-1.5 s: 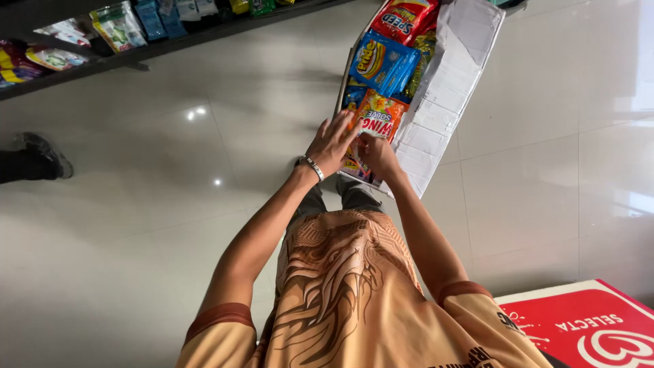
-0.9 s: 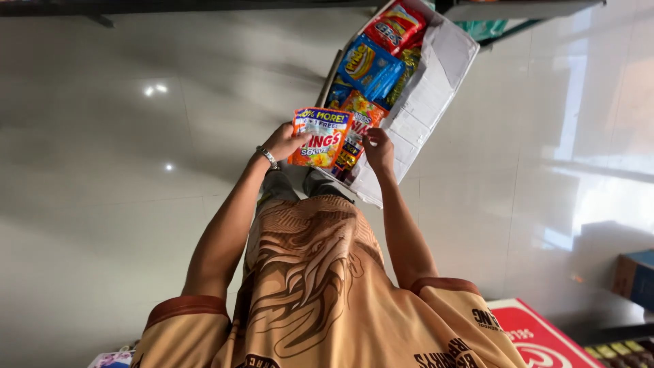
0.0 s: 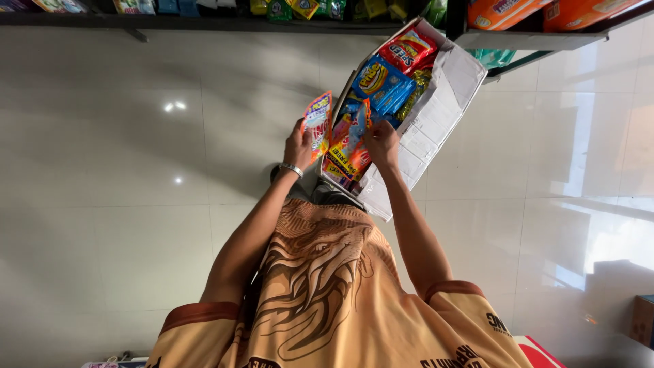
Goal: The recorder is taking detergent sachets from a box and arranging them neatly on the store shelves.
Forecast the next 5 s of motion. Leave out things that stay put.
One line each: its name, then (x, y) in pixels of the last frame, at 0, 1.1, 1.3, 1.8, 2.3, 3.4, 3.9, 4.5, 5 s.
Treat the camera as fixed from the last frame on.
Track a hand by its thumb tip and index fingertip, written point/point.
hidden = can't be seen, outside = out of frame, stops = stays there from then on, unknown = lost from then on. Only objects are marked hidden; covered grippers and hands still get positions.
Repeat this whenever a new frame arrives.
orange Wings sachet with blue top band: (318, 123) (89, 174) (48, 156) outside outside outside outside outside outside
orange Wings sachet with yellow top band: (345, 155) (81, 162) (62, 163) outside outside outside outside outside outside
left hand: (309, 128)/(306, 117) (104, 167)/(122, 153) (69, 164)/(91, 150) outside/(7, 94) outside outside outside outside outside
right hand: (369, 130)/(372, 131) (120, 145)/(127, 127) (80, 128)/(84, 113) outside outside outside outside outside outside

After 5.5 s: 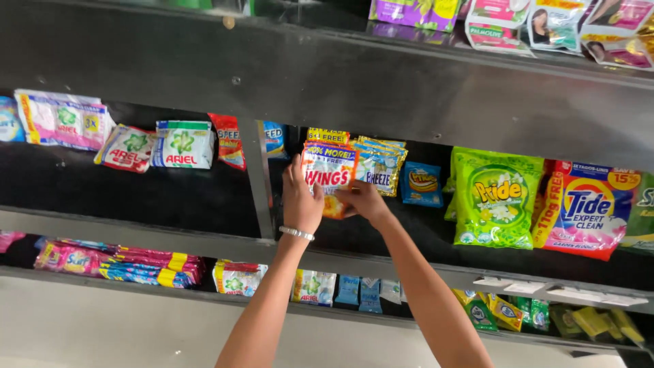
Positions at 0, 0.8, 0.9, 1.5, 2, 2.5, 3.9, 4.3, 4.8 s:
orange Wings sachet with blue top band: (328, 179) (308, 185) stops
left hand: (316, 184)/(300, 156) (367, 278)/(367, 262) (397, 288)/(397, 272) outside outside outside outside outside outside
right hand: (338, 195)/(339, 190) (397, 264)/(395, 244) (453, 314)/(449, 301) outside outside outside outside outside outside

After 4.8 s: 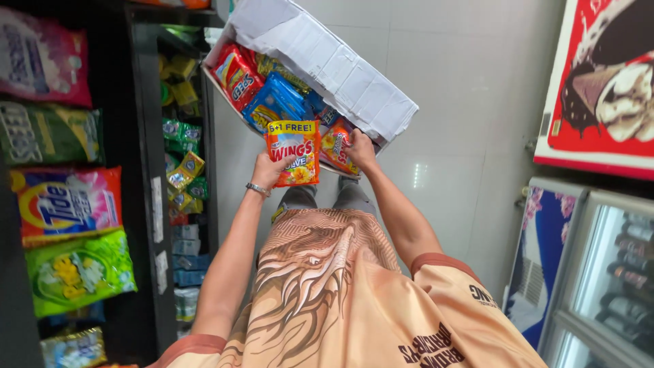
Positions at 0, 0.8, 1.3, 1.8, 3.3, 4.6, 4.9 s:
orange Wings sachet with yellow top band: (292, 153) outside outside outside outside outside outside
orange Wings sachet with yellow top band: (338, 145) (278, 336) outside outside outside outside outside
left hand: (295, 157)/(292, 151) (311, 317)/(297, 311) outside outside outside outside outside
right hand: (344, 149)/(352, 137) (273, 364)/outside outside outside outside outside outside

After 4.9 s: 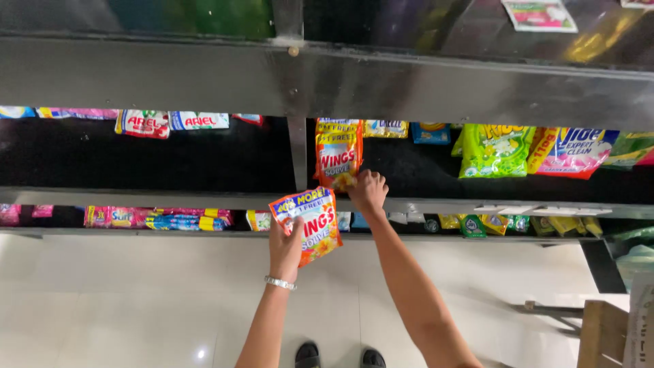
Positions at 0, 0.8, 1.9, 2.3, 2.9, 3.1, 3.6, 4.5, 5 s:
orange Wings sachet with blue top band: (309, 226) (340, 169) stops
left hand: (300, 217)/(294, 210) (319, 208)/(307, 190) outside outside outside outside outside outside outside
right hand: (351, 181)/(361, 175) (350, 184)/(363, 173) outside outside outside outside outside outside outside

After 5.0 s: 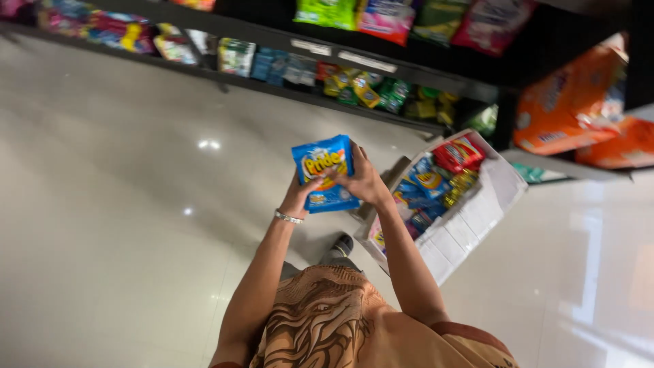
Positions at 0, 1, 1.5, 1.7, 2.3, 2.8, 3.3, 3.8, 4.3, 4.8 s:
stack of blue Pride sachets: (326, 174) (29, 172) outside outside outside outside outside outside outside outside
blue Pride sachet: hidden (20, 137) outside outside outside outside outside outside stops
left hand: (319, 178)/(316, 160) (14, 157)/(31, 148) outside outside outside outside outside outside outside outside
right hand: (327, 172)/(346, 140) (24, 137)/(30, 126) outside outside outside outside outside outside outside outside

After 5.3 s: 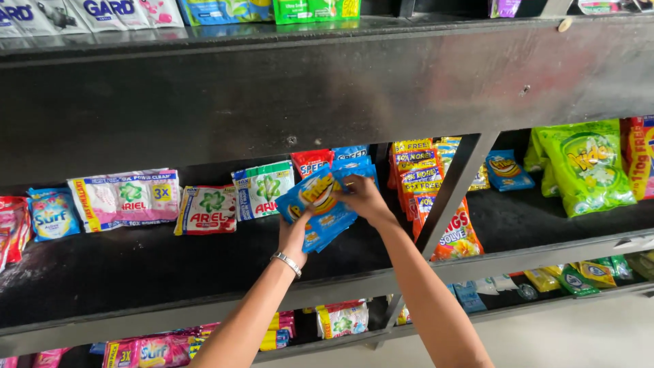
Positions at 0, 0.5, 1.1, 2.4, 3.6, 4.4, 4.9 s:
stack of blue Pride sachets: (315, 215) (293, 217) (312, 213) (277, 213) (297, 217) (357, 225) (363, 227)
blue Pride sachet: (324, 194) (359, 205) (354, 185) stops
blue Pride sachet: hidden hidden hidden (359, 221) (358, 195) stops
blue Pride sachet: hidden hidden hidden hidden (336, 212) (358, 210) (359, 202)
left hand: (311, 207)/(296, 201) (293, 209)/(268, 206) (306, 206)/(292, 201) (280, 213)/(255, 205) (303, 215)/(291, 204) (354, 234)/(339, 225) (352, 213)/(335, 204)
right hand: (332, 197)/(338, 187) (368, 199)/(383, 191) (331, 195)/(339, 186) (367, 205)/(380, 193) (353, 203)/(359, 190) (362, 222)/(375, 201) (362, 207)/(385, 193)

